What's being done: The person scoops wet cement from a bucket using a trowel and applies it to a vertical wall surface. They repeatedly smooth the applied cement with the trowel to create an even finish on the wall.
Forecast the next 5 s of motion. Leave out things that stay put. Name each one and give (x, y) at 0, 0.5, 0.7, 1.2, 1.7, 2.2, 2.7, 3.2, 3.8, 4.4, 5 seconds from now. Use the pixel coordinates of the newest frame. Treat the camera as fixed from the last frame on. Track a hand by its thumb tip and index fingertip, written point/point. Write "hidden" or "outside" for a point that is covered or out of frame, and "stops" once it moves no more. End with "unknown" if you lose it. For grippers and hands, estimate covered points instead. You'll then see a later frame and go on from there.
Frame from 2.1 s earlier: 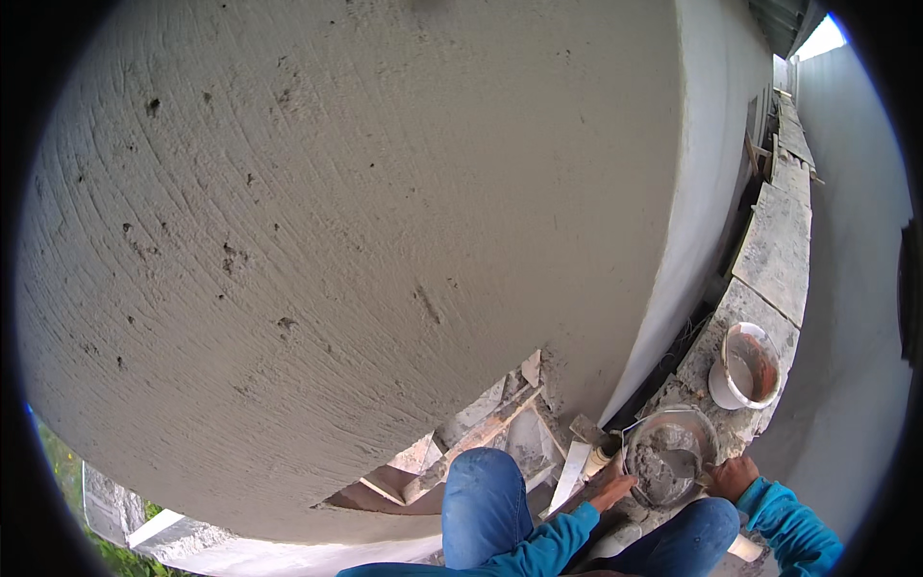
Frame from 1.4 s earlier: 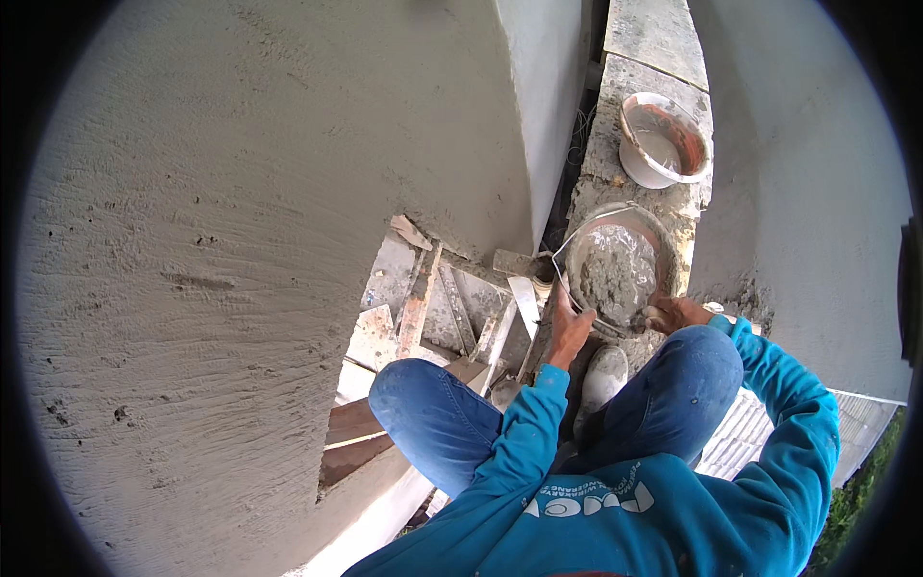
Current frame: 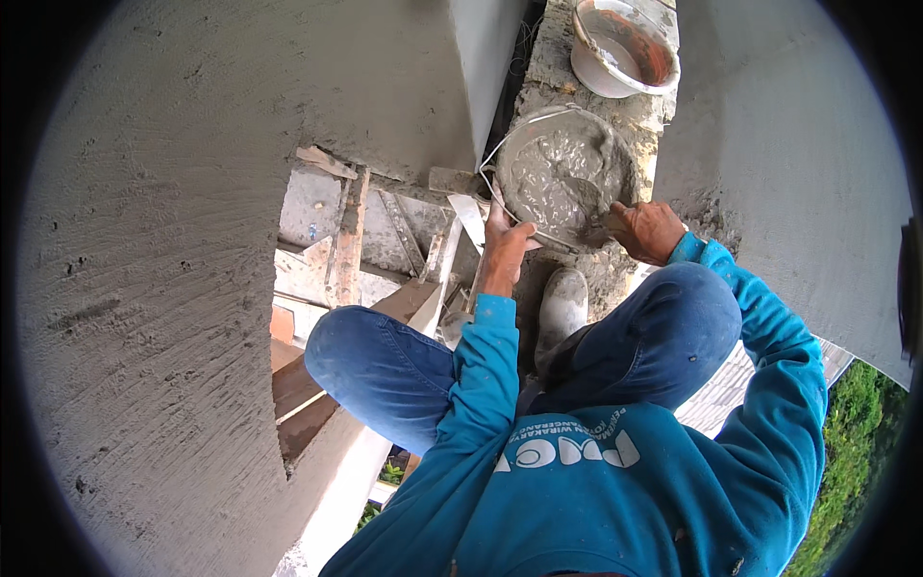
wooden-handled trowel: (594, 205) (615, 195) (599, 223) (593, 161) (624, 179) (616, 209) (607, 211) (603, 221) (608, 203) (618, 178) (620, 163)
left hand: (531, 227)/(502, 182) (534, 228)/(503, 178) (529, 230)/(498, 182) (531, 229)/(500, 182) (538, 229)/(507, 183) (529, 231)/(499, 182) (532, 230)/(500, 182) (538, 231)/(502, 185) (537, 222)/(499, 180) (552, 227)/(510, 201) (542, 230)/(499, 197)
right hand: (620, 231)/(618, 206) (628, 209)/(628, 186) (619, 239)/(617, 213) (639, 193)/(624, 169) (649, 197)/(644, 173) (652, 225)/(645, 208) (644, 231)/(640, 208) (623, 236)/(622, 210) (650, 232)/(645, 205) (641, 198)/(634, 177) (670, 195)/(667, 167)

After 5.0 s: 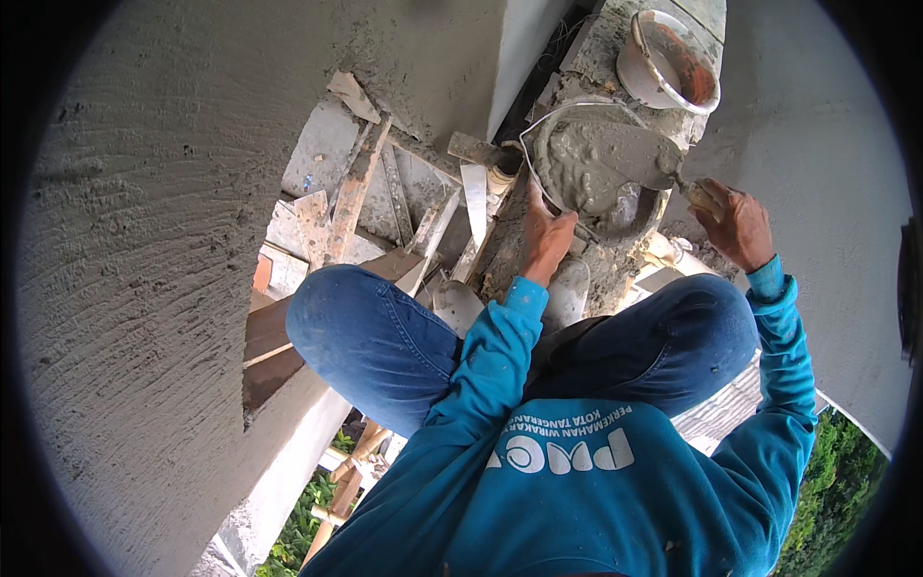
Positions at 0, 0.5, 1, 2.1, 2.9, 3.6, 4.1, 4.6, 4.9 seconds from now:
grey cement bucket with wire handle: (598, 169) (593, 171) (590, 168) (579, 174) (577, 183) stops
wooden-handled trowel: (660, 167) (624, 214) (648, 145) (608, 188) (633, 216) (628, 229) (630, 182) (630, 178) (637, 176)
left hand: (568, 213)/(531, 171) (566, 217)/(532, 173) (566, 204)/(540, 184) (549, 213)/(535, 195) (543, 218)/(530, 201) (544, 228)/(533, 213) (546, 205)/(544, 202) (540, 218)/(540, 212) (545, 216)/(538, 208)
right hand: (701, 210)/(703, 183) (645, 236)/(648, 218) (675, 187)/(677, 174) (627, 211)/(630, 205) (643, 234)/(641, 224) (634, 249)/(637, 237) (661, 225)/(656, 203) (664, 233)/(669, 205) (670, 227)/(680, 200)

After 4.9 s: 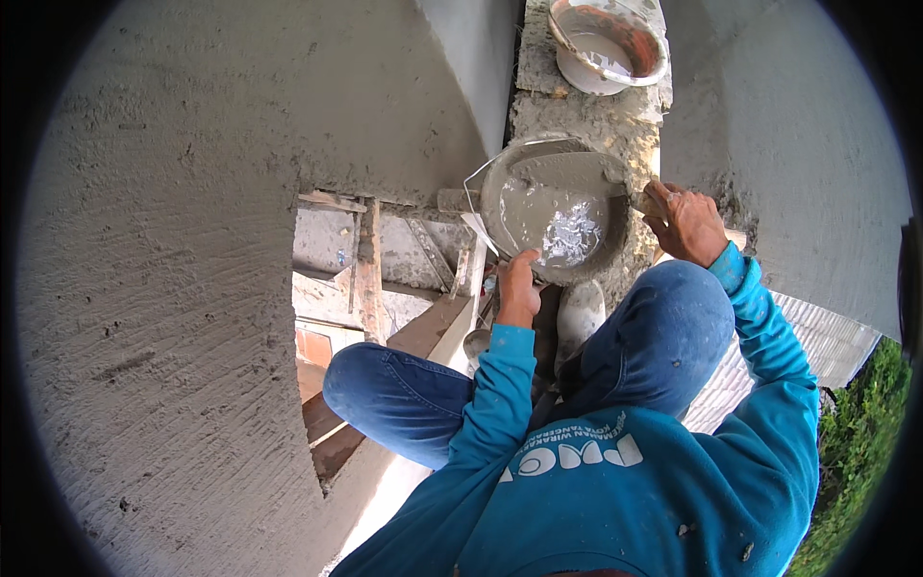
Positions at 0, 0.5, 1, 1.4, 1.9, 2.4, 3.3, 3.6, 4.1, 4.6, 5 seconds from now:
grey cement bucket with wire handle: (555, 209) (555, 216) (555, 217) (549, 226) (553, 233) (568, 212) (546, 208) (524, 222) (523, 245) (517, 243) (536, 233)
wooden-handled trowel: (603, 180) (615, 158) (675, 94) (669, 74) (667, 34) (646, 155) (591, 222) (565, 213) (572, 63) outside (601, 199)
white bucket with orange-stained inside: (607, 45) (607, 45) (607, 43) (595, 23) outside stops
left hand: (535, 248)/(531, 241) (530, 251)/(534, 247) (530, 254)/(534, 252) (524, 268)/(526, 264) (537, 296)/(535, 274) (548, 256)/(535, 240) (531, 261)/(513, 246) (511, 281)/(490, 264) (505, 308)/(490, 289) (508, 311)/(493, 294) (523, 287)/(503, 270)
right hand: (653, 219)/(653, 187) (648, 211)/(653, 193) (644, 65)/(640, 87) (625, 51)/(625, 71) (635, 20)/(639, 36) (679, 205)/(686, 177) (629, 271)/(623, 255) (615, 260)/(606, 236) (571, 117)/(566, 96) (468, 32)/(468, 17) (644, 245)/(633, 219)

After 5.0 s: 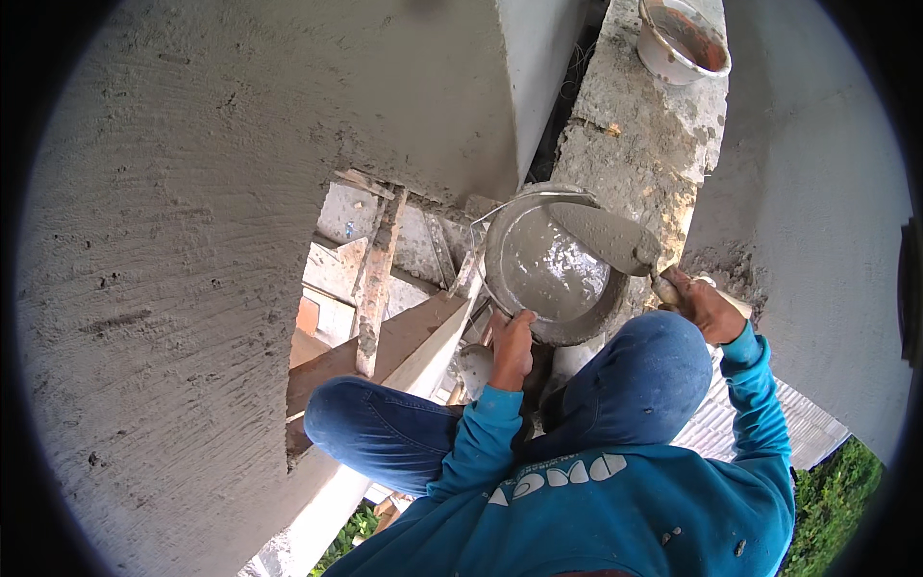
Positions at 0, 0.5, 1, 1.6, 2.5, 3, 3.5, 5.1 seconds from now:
grey cement bucket with wire handle: (557, 264) (542, 268) (536, 267) (554, 262) (449, 290) (497, 265) (465, 280) (473, 261)
wooden-handled trowel: (630, 250) (590, 252) (511, 30) (592, 293) (501, 70) (536, 269) (557, 237) (546, 113)
left hand: (531, 314)/(516, 291) (511, 317)/(498, 299) (517, 322)/(515, 308) (524, 316)/(508, 291) (447, 351)/(436, 338) (476, 325)/(461, 313) (449, 337)/(445, 337) (457, 321)/(445, 313)
right hand: (661, 305)/(656, 276) (643, 313)/(625, 285) (508, 76)/(522, 68) (615, 316)/(614, 298) (485, 146)/(496, 120) (561, 314)/(562, 280) (604, 294)/(597, 262) (528, 166)/(535, 150)

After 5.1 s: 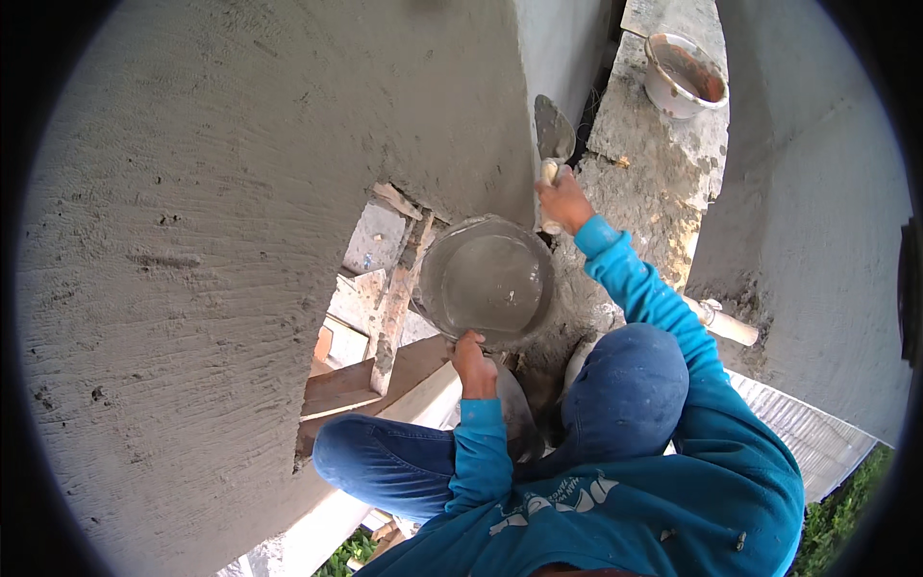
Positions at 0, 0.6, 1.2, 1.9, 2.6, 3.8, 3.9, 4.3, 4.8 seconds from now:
grey cement bucket with wire handle: (487, 283) (511, 312) (523, 314) (476, 357) (505, 333) (499, 289) (495, 289) (498, 294) (539, 240)
wooden-handled trowel: (552, 144) (576, 296) (634, 279) (552, 366) (618, 293) (641, 213) (627, 175) (595, 113) (585, 253)
left hand: (471, 339)/(459, 331) (475, 375)/(459, 341) (475, 372)/(469, 343) (418, 419)/(415, 383) (453, 398)/(446, 364) (458, 355)/(448, 329) (457, 352)/(449, 330) (446, 359)/(439, 332) (476, 295)/(470, 272)
right hand: (538, 191)/(544, 178) (615, 350)/(618, 325) (647, 405)/(641, 375) (568, 457)/(589, 409) (543, 445)/(595, 400) (637, 351)/(645, 312) (573, 264)/(616, 244) (609, 257)/(627, 207) (634, 366)/(622, 328)

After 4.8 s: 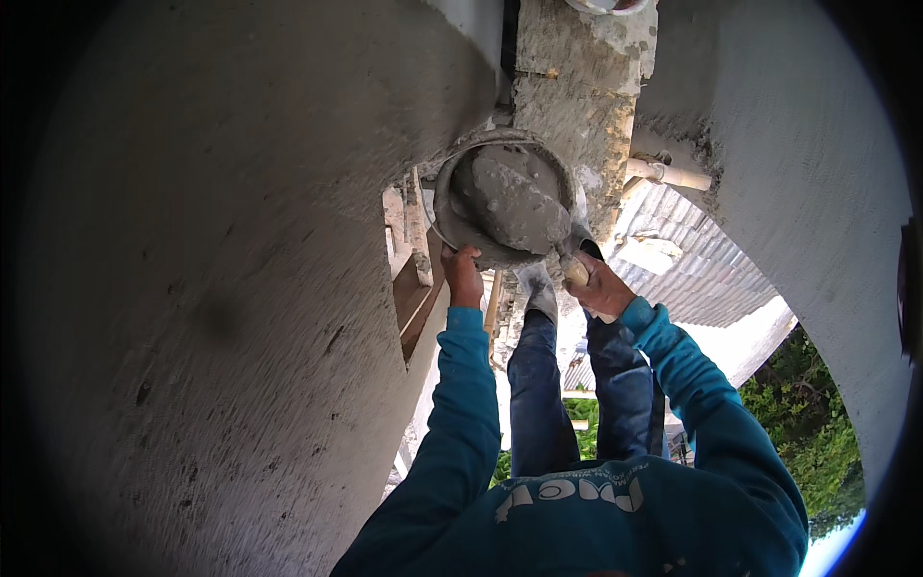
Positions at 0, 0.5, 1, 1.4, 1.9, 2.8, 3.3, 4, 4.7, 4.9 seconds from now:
grey cement bucket with wire handle: (503, 198) (505, 177) (509, 179) (495, 157) (486, 175) (475, 192) (490, 224) (475, 247) (480, 301) (492, 278)
wooden-handled trowel: (531, 216) (411, 46) (532, 181) (552, 118) (508, 110) (517, 59) (543, 214) (583, 220) (526, 285) (498, 312)
left hand: (476, 249)/(467, 232) (478, 238)/(468, 219) (480, 230)/(471, 211) (474, 204)/(460, 185) (470, 223)/(453, 202) (467, 237)/(454, 221) (468, 281)/(452, 259) (460, 306)/(443, 278) (458, 355)/(438, 322) (461, 336)/(445, 302)
right hand: (564, 284)/(561, 255) (413, 138)/(446, 105) (553, 239)/(559, 215) (555, 198)/(560, 174) (519, 197)/(529, 160) (481, 122)/(513, 99) (565, 276)/(574, 251) (536, 307)/(561, 275) (551, 350)/(564, 332) (546, 372)/(551, 353)

